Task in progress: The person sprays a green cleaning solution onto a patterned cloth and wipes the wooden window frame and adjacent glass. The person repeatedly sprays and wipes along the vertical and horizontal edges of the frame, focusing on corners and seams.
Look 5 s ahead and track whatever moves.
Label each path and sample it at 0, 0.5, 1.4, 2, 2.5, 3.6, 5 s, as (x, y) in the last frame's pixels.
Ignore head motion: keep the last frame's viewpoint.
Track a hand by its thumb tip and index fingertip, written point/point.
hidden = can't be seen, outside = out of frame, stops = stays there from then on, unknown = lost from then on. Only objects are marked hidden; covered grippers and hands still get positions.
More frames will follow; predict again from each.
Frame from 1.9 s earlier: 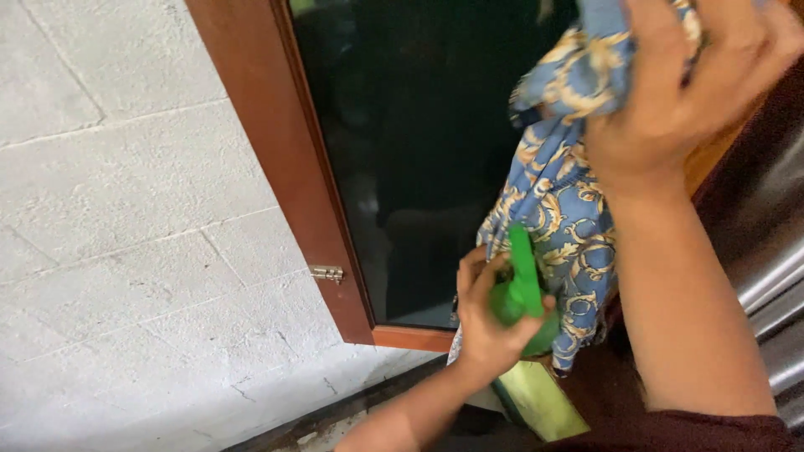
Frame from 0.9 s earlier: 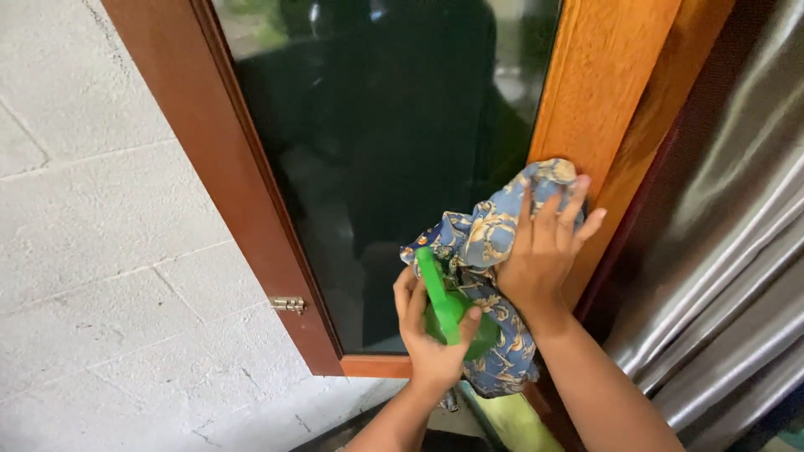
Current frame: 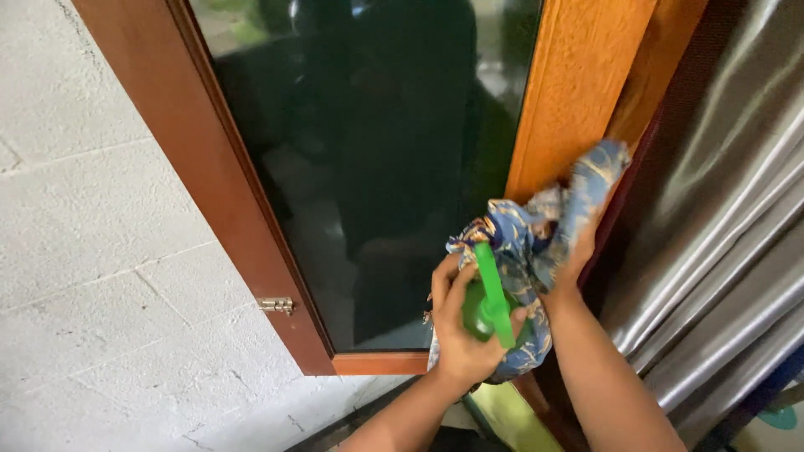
green spray bottle: (492, 305) (469, 319) (318, 281) (328, 360) (281, 359) (251, 375) (250, 389)
blue and gold patterned cloth: (534, 245) (518, 254) (373, 287) (369, 318) (372, 314) (308, 353) (335, 373)
left hand: (519, 311)/(479, 264) (493, 324)/(454, 278) (350, 280)/(307, 222) (348, 373)/(337, 315) (294, 347)/(278, 322) (263, 362)/(248, 352) (265, 378)/(256, 345)
right hand: (589, 195)/(617, 183) (555, 227)/(578, 210) (380, 246)/(368, 211) (369, 310)/(357, 289) (404, 279)/(411, 268) (303, 319)/(247, 311) (323, 363)/(311, 352)

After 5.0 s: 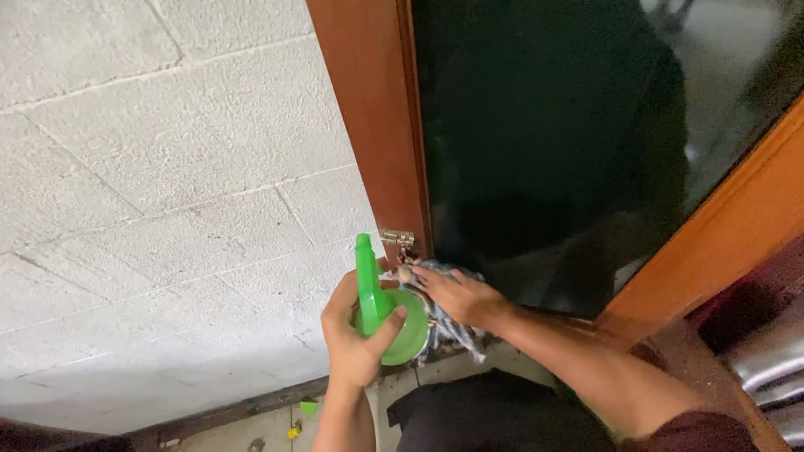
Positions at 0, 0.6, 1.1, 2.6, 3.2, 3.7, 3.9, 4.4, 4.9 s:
green spray bottle: (386, 314) (396, 314) (374, 318) (404, 316) (494, 228) (613, 42) (517, 130) (457, 191) (422, 225)
blue and gold patterned cloth: (442, 308) (444, 323) (436, 293) (500, 295) (496, 130) (524, 122) (539, 118) (634, 4) (444, 57)
left hand: (401, 306)/(392, 271) (411, 304)/(401, 270) (392, 309)/(379, 274) (419, 309)/(404, 269) (523, 224)/(503, 153) (682, 19)/outside (555, 130)/(525, 102) (490, 224)/(522, 105) (447, 241)/(444, 147)
right hand: (432, 297)/(419, 283) (403, 299)/(384, 266) (410, 265)/(393, 253) (556, 296)/(505, 247) (500, 62)/outside unknown

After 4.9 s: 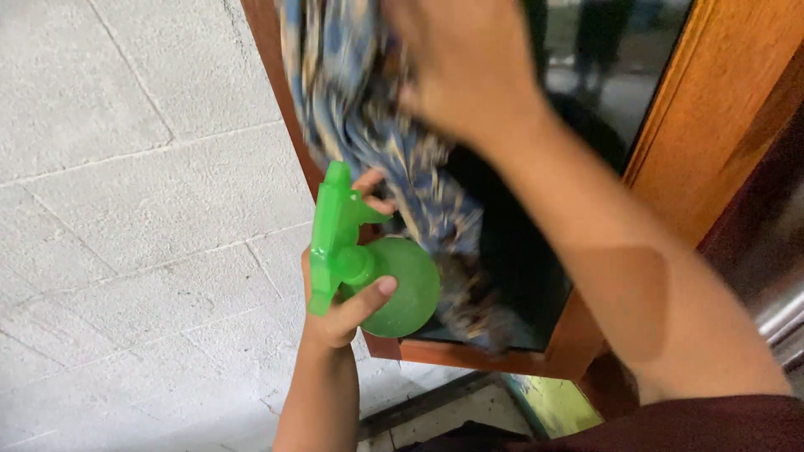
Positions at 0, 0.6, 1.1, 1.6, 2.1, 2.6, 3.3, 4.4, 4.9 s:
green spray bottle: (374, 270) (458, 371) (540, 355) (587, 355) (554, 374) (540, 404) (456, 346) (352, 369) (366, 375)
blue and gold patterned cloth: (389, 144) (474, 316) (570, 322) (678, 269) (612, 304) (629, 326) (521, 329) (407, 348) (421, 348)
left hand: (393, 280)/(389, 211) (478, 372)/(473, 326) (564, 365)/(565, 316) (617, 363)/(618, 315) (570, 378)/(572, 339) (559, 409)/(548, 370) (475, 349)/(464, 308) (367, 366)/(351, 335) (385, 374)/(369, 340)
right hand: (404, 82)/(401, 13) (504, 325)/(483, 293) (590, 356)/(576, 303) (682, 274)/(743, 253) (591, 291)/(606, 270) (619, 302)/(655, 282) (486, 320)/(462, 303) (364, 340)/(355, 334) (396, 342)/(392, 336)

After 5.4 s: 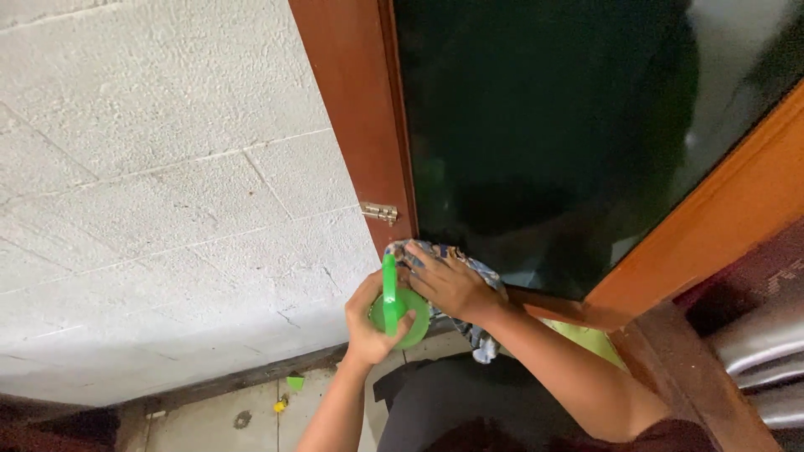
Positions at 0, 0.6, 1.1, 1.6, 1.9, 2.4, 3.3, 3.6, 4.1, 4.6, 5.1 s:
green spray bottle: (397, 309) (435, 318) (429, 311) (507, 336) (538, 335) (529, 347) (554, 348) (613, 344) (745, 320) outside (716, 297)
blue and gold patterned cloth: (455, 289) (511, 316) (488, 307) (558, 317) (574, 307) (573, 327) (587, 327) (672, 307) outside outside (771, 239)
left hand: (417, 308)/(403, 274) (449, 318)/(443, 290) (444, 310)/(437, 277) (523, 336)/(525, 303) (554, 336)/(558, 299) (546, 348)/(537, 326) (570, 353)/(574, 312) (633, 349)/(639, 294) (780, 332)/(788, 263) outside (752, 305)/(757, 253)
right hand: (417, 274)/(406, 271) (503, 312)/(491, 305) (452, 316)/(436, 288) (553, 319)/(553, 304) (579, 305)/(567, 296) (573, 327)/(563, 312) (597, 325)/(590, 310) (689, 293)/(681, 277) outside (757, 220)/outside outside

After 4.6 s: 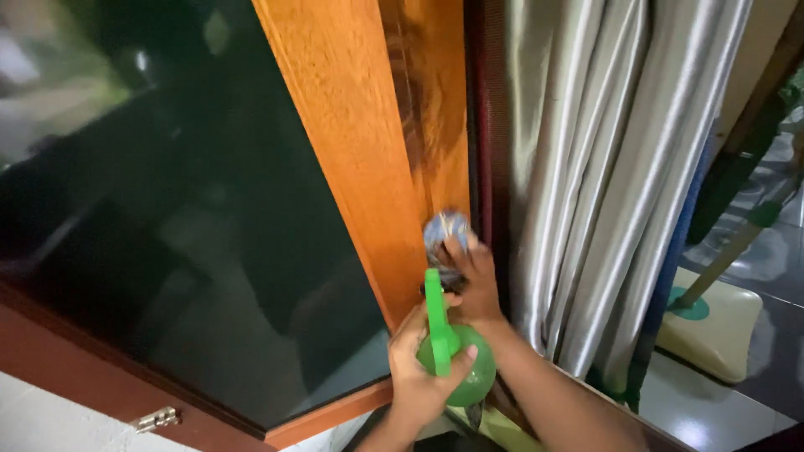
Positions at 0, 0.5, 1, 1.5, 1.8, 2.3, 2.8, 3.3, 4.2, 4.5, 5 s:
green spray bottle: (450, 352) (404, 365) (404, 383) (450, 398) (476, 405) (489, 420) (469, 423) (455, 364) (464, 401) (476, 423) (482, 435)
blue and gold patterned cloth: (448, 257) (452, 283) (460, 308) (484, 345) (518, 378) (542, 417) (510, 386) (506, 425) (474, 340) (476, 377) (469, 372)
left hand: (472, 340)/(457, 301) (422, 359)/(411, 319) (421, 379)/(420, 344) (465, 393)/(462, 365) (488, 401)/(473, 366) (499, 403)/(493, 401) (479, 410)/(460, 379) (471, 355)/(442, 319) (481, 398)/(460, 368) (490, 420)/(472, 393) (495, 433)/(476, 395)
right hand: (434, 277)/(448, 238) (450, 237)/(446, 216) (450, 290)/(453, 264) (469, 370)/(464, 365) (519, 389)/(520, 372) (556, 395)/(535, 360) (470, 335)/(462, 317) (472, 326)/(464, 316) (478, 354)/(466, 321) (469, 387)/(473, 370) (469, 388)/(475, 376)

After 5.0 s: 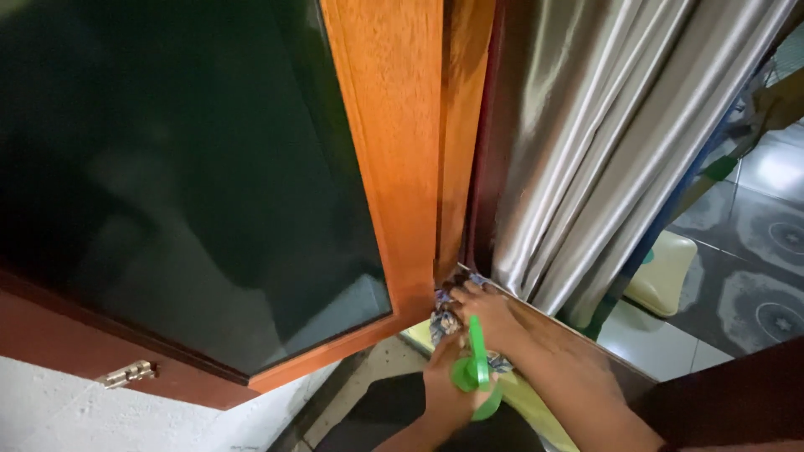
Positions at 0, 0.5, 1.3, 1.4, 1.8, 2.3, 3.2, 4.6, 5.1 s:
green spray bottle: (477, 375) (471, 368) (473, 356) (473, 357) (477, 359) (477, 360) (483, 371) (466, 352) (457, 351)
blue and gold patterned cloth: (457, 316) (472, 315) (499, 323) (493, 314) (478, 320) (444, 303) (468, 298) (460, 242) (461, 205)
left hand: (491, 373)/(472, 339) (482, 363)/(466, 338) (485, 336)/(466, 342) (488, 339)/(470, 330) (489, 342)/(473, 337) (488, 346)/(479, 333) (496, 359)/(479, 342) (480, 339)/(464, 311) (472, 337)/(454, 309)
right hand: (457, 332)/(464, 320) (454, 314)/(453, 309) (484, 313)/(482, 283) (477, 304)/(478, 283) (468, 314)/(477, 308) (462, 299)/(450, 280) (452, 324)/(468, 318) (447, 223)/(461, 201) (443, 158)/(459, 164)

